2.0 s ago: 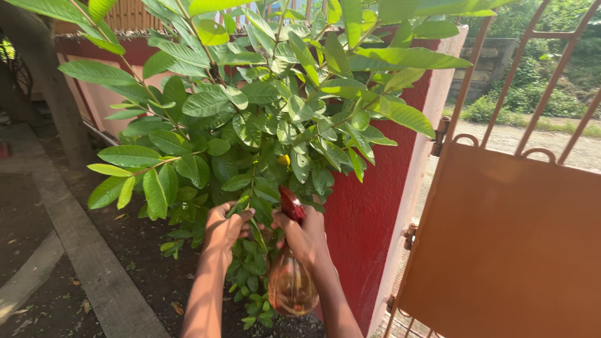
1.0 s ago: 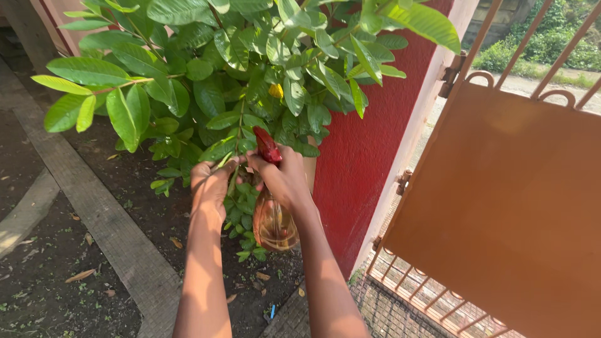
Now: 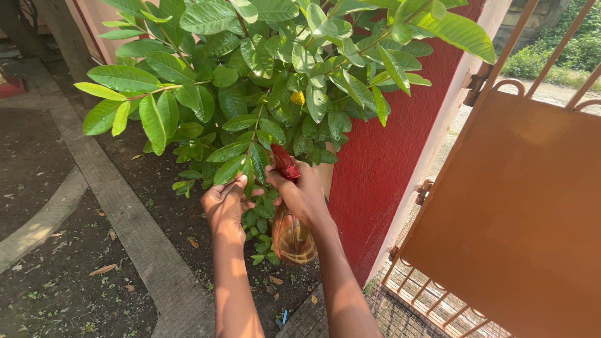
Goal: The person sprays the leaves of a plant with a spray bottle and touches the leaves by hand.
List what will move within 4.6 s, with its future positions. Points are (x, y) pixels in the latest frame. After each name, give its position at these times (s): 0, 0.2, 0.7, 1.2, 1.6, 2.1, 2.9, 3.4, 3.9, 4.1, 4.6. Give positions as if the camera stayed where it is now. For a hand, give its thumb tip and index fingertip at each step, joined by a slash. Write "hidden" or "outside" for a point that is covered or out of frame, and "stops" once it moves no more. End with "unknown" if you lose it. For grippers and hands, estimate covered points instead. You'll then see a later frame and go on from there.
amber spray bottle with red trigger head: (293, 221) (291, 225) (284, 229) (284, 229) (283, 222) (282, 232) (277, 239) (278, 240) (299, 242) (302, 243) (318, 219)
left hand: (244, 177)/(244, 175) (247, 181)/(246, 176) (248, 190)/(245, 182) (246, 193)/(244, 185) (251, 193)/(248, 187) (244, 193)/(241, 185) (245, 195)/(238, 186) (242, 195)/(240, 188) (227, 187)/(226, 181) (223, 184)/(224, 179) (252, 174)/(255, 173)
right hand: (269, 171)/(270, 173) (271, 173)/(270, 178) (261, 181)/(275, 187) (264, 178)/(270, 183) (264, 172)/(268, 177) (262, 183)/(270, 190) (257, 188)/(261, 199) (258, 193)/(260, 199) (280, 194)/(283, 199) (285, 196)/(287, 199) (312, 171)/(311, 177)

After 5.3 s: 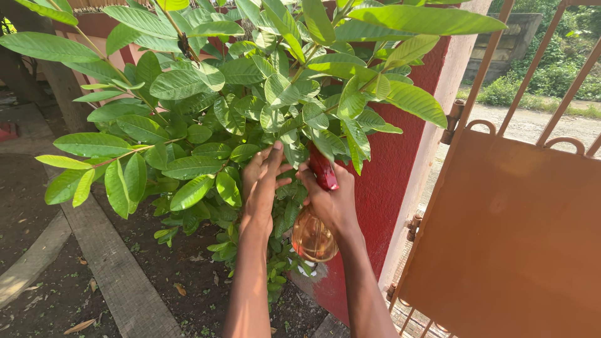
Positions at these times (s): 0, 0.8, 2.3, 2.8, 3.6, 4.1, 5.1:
amber spray bottle with red trigger head: (316, 216) (315, 205) (313, 249) (322, 249) (338, 246) (358, 246) (379, 237)
left hand: (278, 146)/(279, 148) (290, 128)/(278, 127) (281, 149)/(277, 148) (279, 148)/(282, 151) (273, 150)/(279, 155) (355, 127)/(330, 126) (298, 125)/(322, 119)
right hand: (303, 167)/(303, 168) (300, 150)/(299, 153) (285, 196)/(282, 189) (301, 194)/(300, 196) (331, 192)/(330, 201) (351, 196)/(351, 200) (363, 189)/(361, 193)

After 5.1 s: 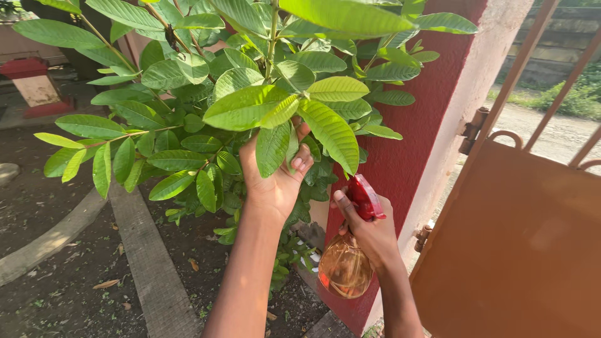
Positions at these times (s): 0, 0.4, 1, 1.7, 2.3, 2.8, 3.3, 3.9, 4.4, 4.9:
amber spray bottle with red trigger head: (348, 248) (344, 250) (360, 218) (368, 217) (377, 222) (389, 231) (391, 231) (386, 231) (386, 236) (392, 234)
left hand: (263, 123)/(294, 117) (237, 109)/(285, 115) (298, 133)/(298, 133) (311, 145)/(308, 141) (348, 157)/(314, 154) (341, 161)/(320, 155) (340, 158)/(317, 146) (321, 163)/(321, 157) (329, 161)/(305, 158) (334, 163)/(326, 159)
right hand: (338, 195)/(338, 199) (335, 197)/(336, 203) (340, 172)/(337, 176) (347, 169)/(342, 171) (355, 177)/(352, 180) (362, 189)/(361, 194) (367, 187)/(367, 194) (355, 193)/(353, 194) (351, 199)/(349, 201) (362, 191)/(362, 198)

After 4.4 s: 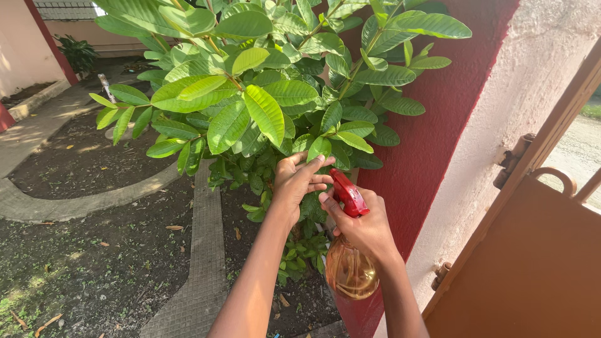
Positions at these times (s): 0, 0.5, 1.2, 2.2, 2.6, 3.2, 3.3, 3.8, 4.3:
amber spray bottle with red trigger head: (351, 245) (357, 245) (364, 255) (322, 180) (278, 164) (223, 132) (213, 114) (203, 91) (285, 95)
left hand: (320, 157)/(308, 151) (323, 159)/(324, 155) (314, 162)/(296, 154) outside outside outside outside outside outside
right hand: (322, 197)/(325, 200) (334, 192)/(339, 200) (347, 203)/(349, 210) (287, 120)/(291, 128) (234, 99)/(241, 109) (142, 42)/(163, 56) (131, 13)/(154, 35) outside outside

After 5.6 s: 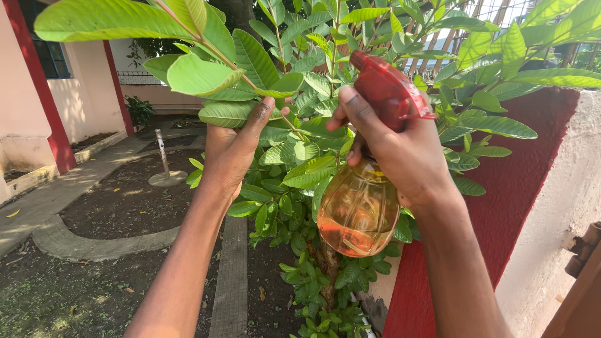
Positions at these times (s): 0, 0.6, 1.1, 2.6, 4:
amber spray bottle with red trigger head: (364, 172) (357, 176) (360, 188) (371, 234) (293, 278)
left hand: (270, 104)/(266, 87) (275, 116)/(267, 94) (280, 125)/(264, 97) (238, 123)/(239, 104) (211, 150)/(225, 145)
right hand: (347, 94)/(353, 56) (332, 101)/(336, 67) (327, 117)/(326, 95) (321, 161)/(321, 162) (265, 209)/(262, 215)

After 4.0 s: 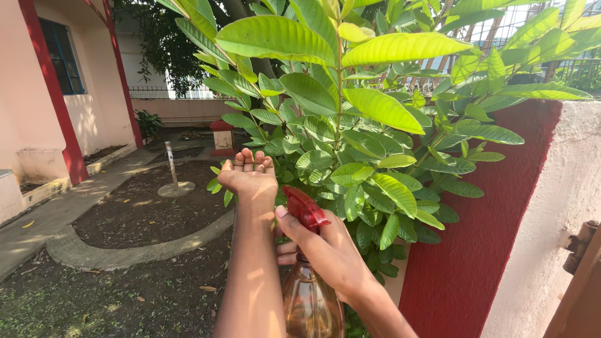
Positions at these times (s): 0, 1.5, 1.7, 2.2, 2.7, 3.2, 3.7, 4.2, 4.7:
amber spray bottle with red trigger head: (308, 275) (345, 242) (347, 247) (348, 252) (349, 249) (426, 280) (512, 286) (522, 306) (505, 298)
left hand: (226, 162)/(239, 157) (281, 128)/(288, 123) (262, 127)/(280, 123) (261, 128)/(279, 126) (307, 139)/(313, 141) (368, 169)/(375, 191) (440, 195)/(424, 197) (429, 211)/(409, 206) (425, 232)/(398, 218)
right hand: (283, 213)/(279, 219) (331, 179)/(325, 184) (331, 184)/(328, 194) (331, 189)/(328, 201) (336, 185)/(332, 190) (412, 217)/(401, 214) (482, 231)/(473, 240) (489, 241)/(475, 248) (473, 242)/(466, 255)

